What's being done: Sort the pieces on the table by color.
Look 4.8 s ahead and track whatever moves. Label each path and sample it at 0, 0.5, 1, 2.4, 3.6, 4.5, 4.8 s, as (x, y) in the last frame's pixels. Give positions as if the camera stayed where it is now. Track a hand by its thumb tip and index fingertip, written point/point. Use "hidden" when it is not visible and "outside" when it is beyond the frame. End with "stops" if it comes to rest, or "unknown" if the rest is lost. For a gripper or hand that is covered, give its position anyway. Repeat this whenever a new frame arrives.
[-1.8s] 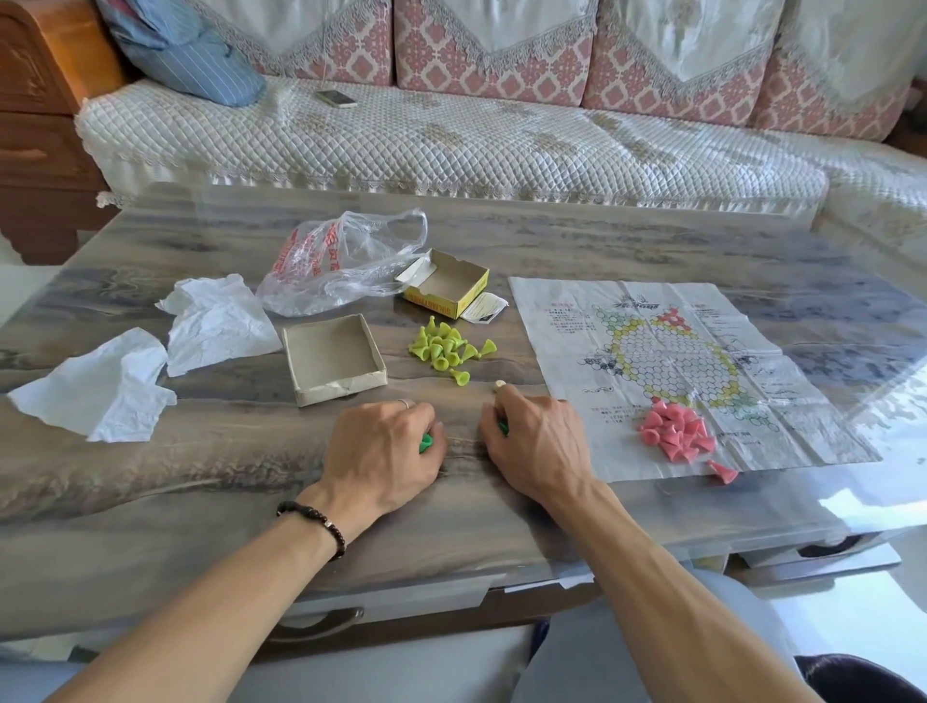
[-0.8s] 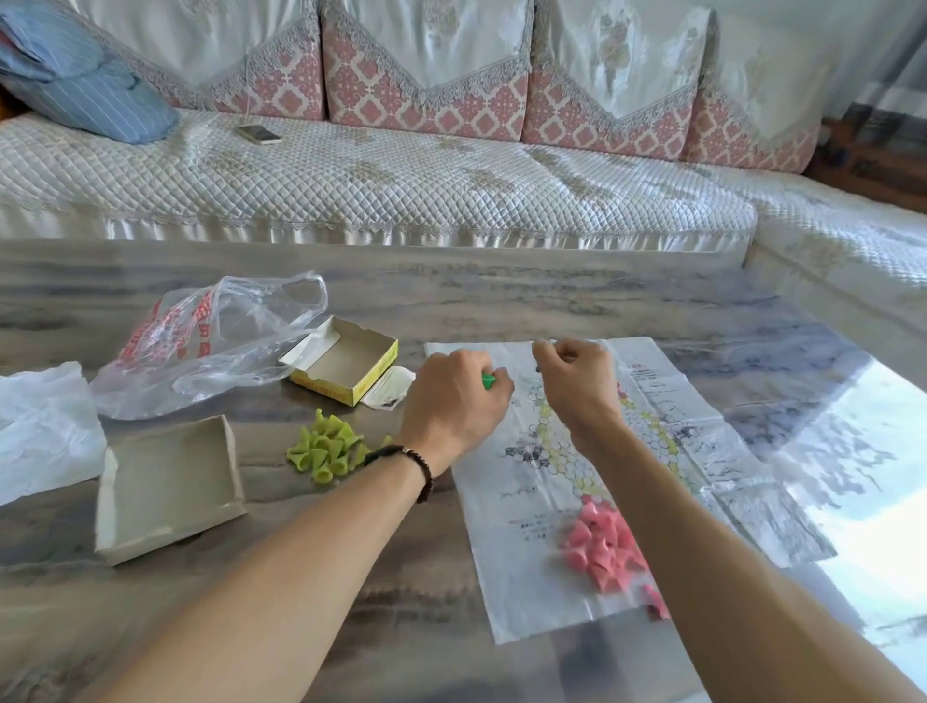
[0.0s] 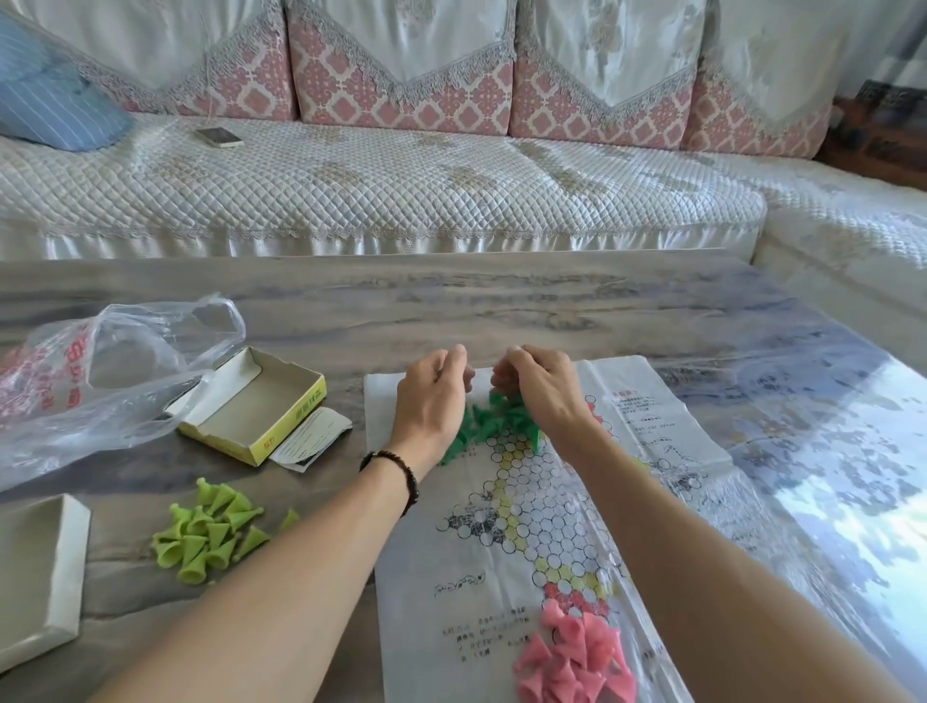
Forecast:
bunch of yellow game pieces: (211, 530) (211, 530) (211, 530) (217, 536) (153, 601) (165, 591) (121, 620)
gray cardboard box tray: (35, 577) (35, 577) (35, 577) (35, 577) outside outside outside
left hand: (457, 345)/(471, 380) (469, 452)/(454, 375) (486, 450)/(481, 383) (202, 623)/(131, 472) (111, 657)/(128, 573) (119, 606)/(82, 625) (76, 615)/(46, 658)
right hand: (513, 354)/(494, 377) (542, 422)/(531, 373) (515, 438)/(504, 380) (185, 631)/(250, 500) (154, 605)/(149, 564) (138, 582)/(192, 586) (172, 579)/(195, 593)

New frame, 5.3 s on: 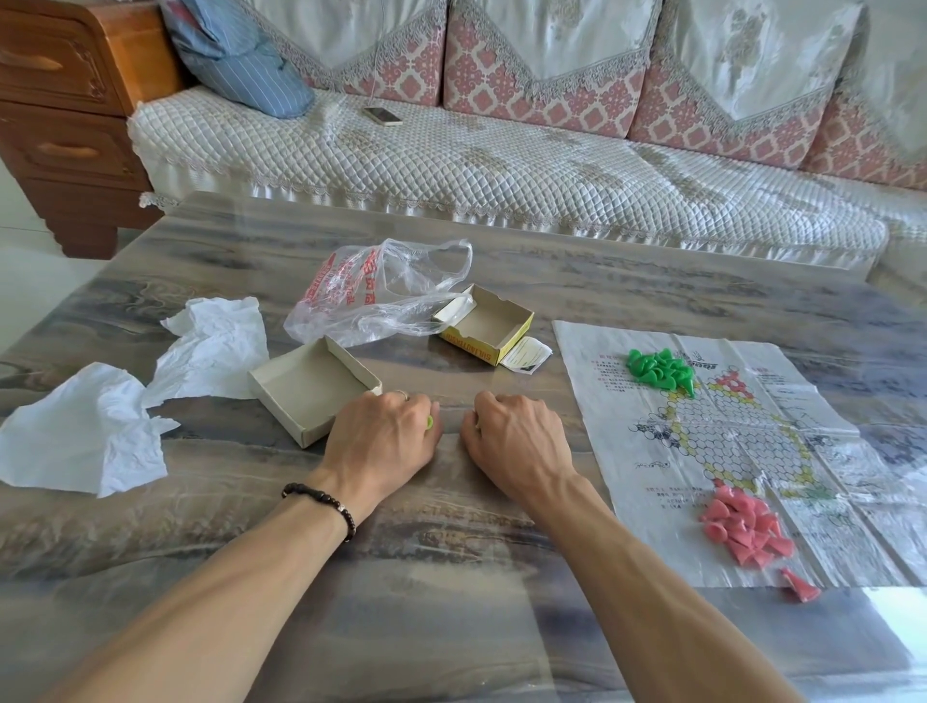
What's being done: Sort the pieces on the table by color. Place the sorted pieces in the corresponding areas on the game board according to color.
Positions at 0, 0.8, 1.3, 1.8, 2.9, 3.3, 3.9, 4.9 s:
bunch of yellow game pieces: (430, 423) (423, 421) (521, 381) (772, 383) (834, 435) stops
left hand: (433, 403)/(406, 432) (427, 408)/(405, 433) (523, 371)/(503, 396) (783, 375)/(769, 402) (810, 375)/(791, 380) (804, 446)/(813, 430) (796, 441)/(801, 418) (699, 519)/(669, 460)
right hand: (471, 404)/(492, 423) (492, 393)/(506, 417) (597, 355)/(620, 382) (847, 389)/(869, 419) (884, 411)/(867, 429) (840, 465)/(835, 427) (828, 459)/(834, 406) (803, 538)/(830, 549)

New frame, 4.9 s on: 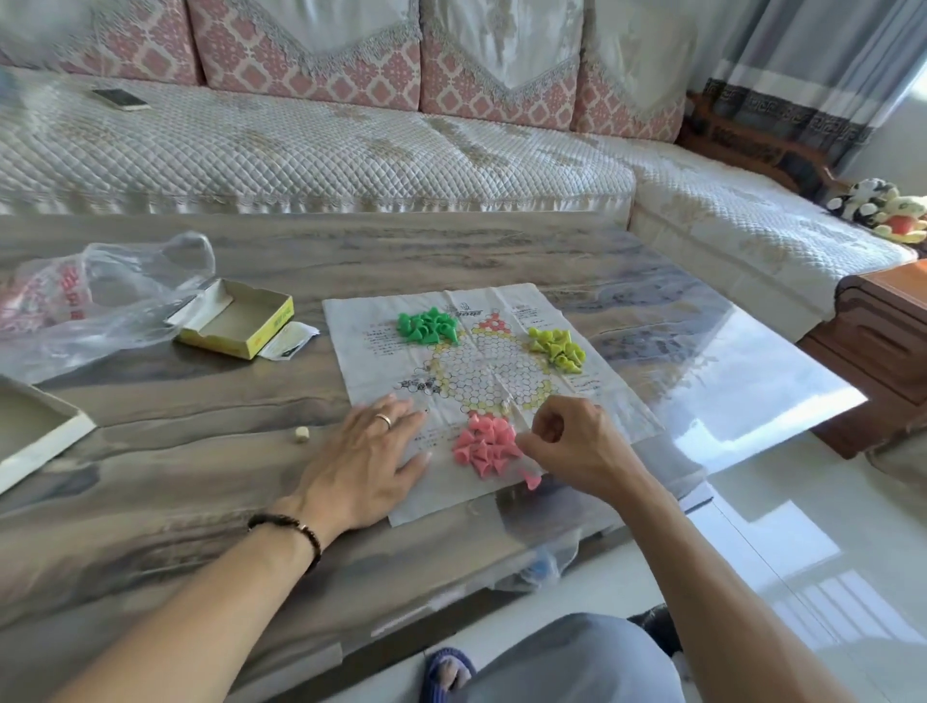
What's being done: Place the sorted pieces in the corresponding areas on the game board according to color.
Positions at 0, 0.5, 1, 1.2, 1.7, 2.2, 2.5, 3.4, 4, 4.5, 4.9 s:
pink cone piece: (532, 480) (545, 423) (467, 389) (454, 391) stops
pink cone piece: hidden hidden hidden hidden (474, 421) (473, 421) (486, 387) (472, 402) stops
pink cone piece: hidden hidden hidden hidden hidden hidden hidden hidden (509, 388) (495, 396) (492, 400)
right hand: (523, 439)/(540, 441) (546, 432)/(534, 421) (469, 385)/(466, 378) (455, 390)/(456, 383) (479, 389)/(473, 388) (476, 422)/(480, 421) (481, 387)/(492, 387) (497, 400)/(497, 404) (514, 381)/(517, 379) (496, 395)/(493, 397) (489, 403)/(493, 399)

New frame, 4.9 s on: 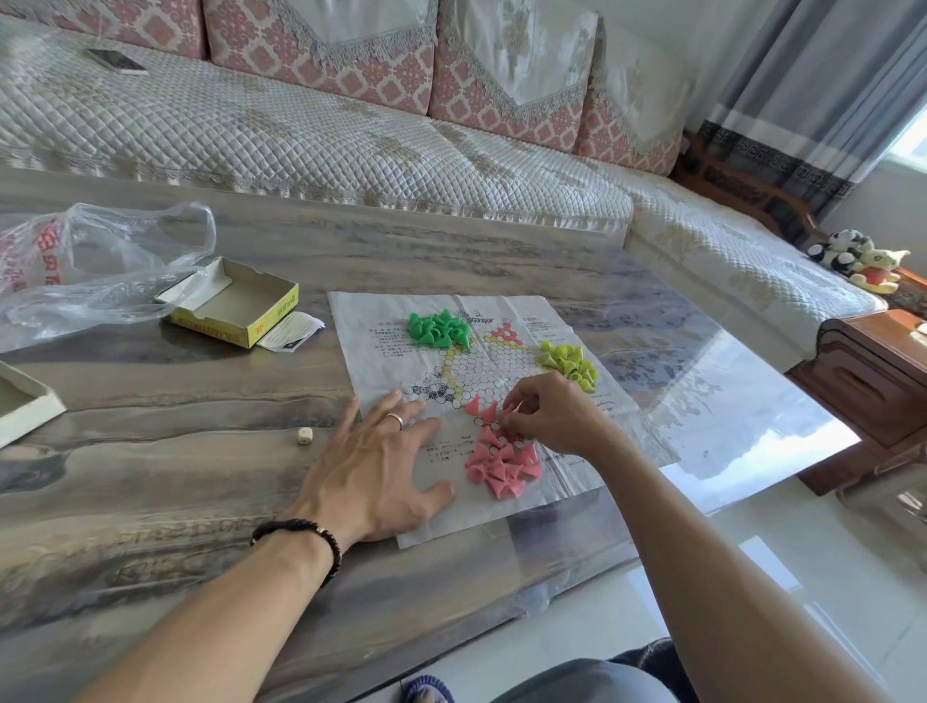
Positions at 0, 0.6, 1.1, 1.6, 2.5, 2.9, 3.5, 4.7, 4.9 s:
pink cone piece: hidden (532, 446) (537, 403) (521, 420) stops
pink cone piece: hidden hidden hidden hidden (526, 392) (555, 416) (537, 420) stops
pink cone piece: hidden hidden hidden hidden hidden hidden hidden (546, 405) (517, 408)
right hand: (504, 416)/(508, 412) (533, 449)/(532, 448) (534, 403)/(533, 403) (522, 422)/(524, 418) (521, 393)/(524, 394) (555, 411)/(555, 412) (535, 422)/(534, 419) (549, 413)/(544, 414) (518, 406)/(522, 411)

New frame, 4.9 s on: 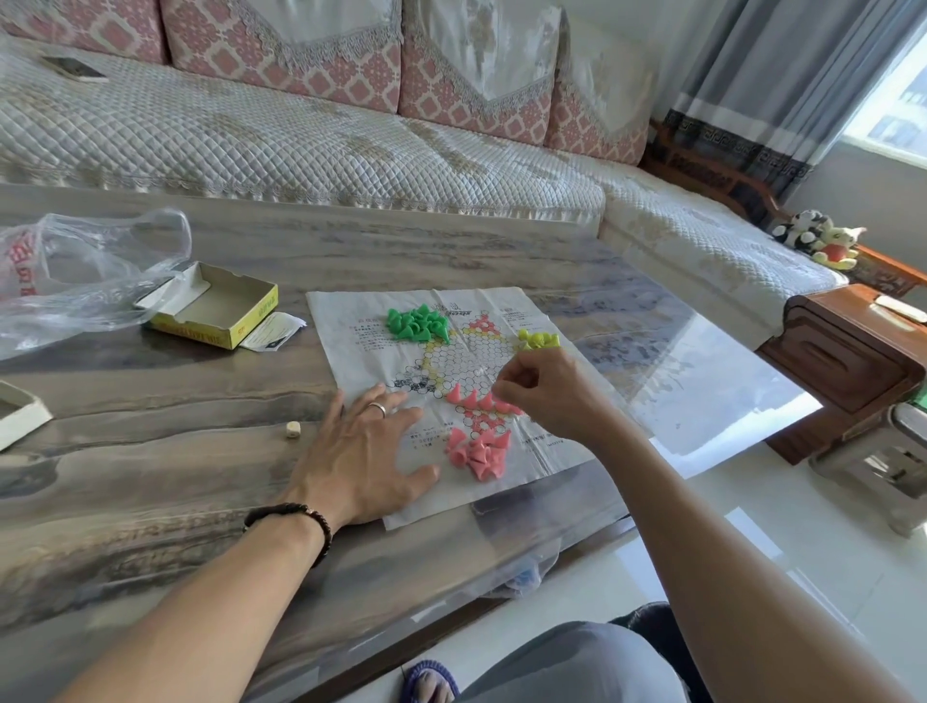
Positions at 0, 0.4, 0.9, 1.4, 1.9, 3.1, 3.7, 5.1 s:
pink cone piece: (497, 391) (473, 401) (463, 407) stops
pink cone piece: hidden hidden hidden (456, 438) (495, 394) (479, 410) stops
right hand: (498, 389)/(502, 394) (491, 394)/(477, 400) (478, 393)/(467, 392) (457, 428)/(462, 429) (502, 385)/(505, 384) (498, 401)/(490, 408) (496, 403)/(495, 407) (501, 412)/(504, 410)

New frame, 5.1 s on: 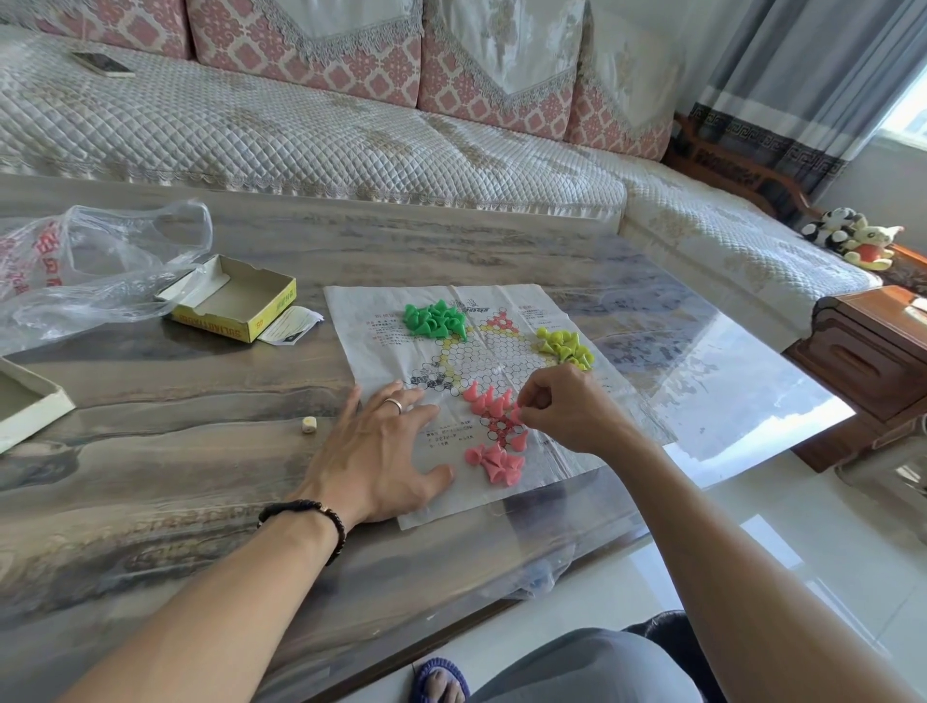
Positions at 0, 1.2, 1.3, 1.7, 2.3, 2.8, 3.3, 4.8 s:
pink cone piece: hidden (491, 449) (495, 435) (534, 388) (526, 418) (526, 419) hidden hidden
right hand: (519, 412)/(522, 410) (499, 438)/(485, 441) (496, 430)/(486, 431) (530, 389)/(541, 376) (533, 416)/(530, 415) (534, 403)/(530, 396) (452, 432)/(452, 426) (448, 458)/(442, 441)

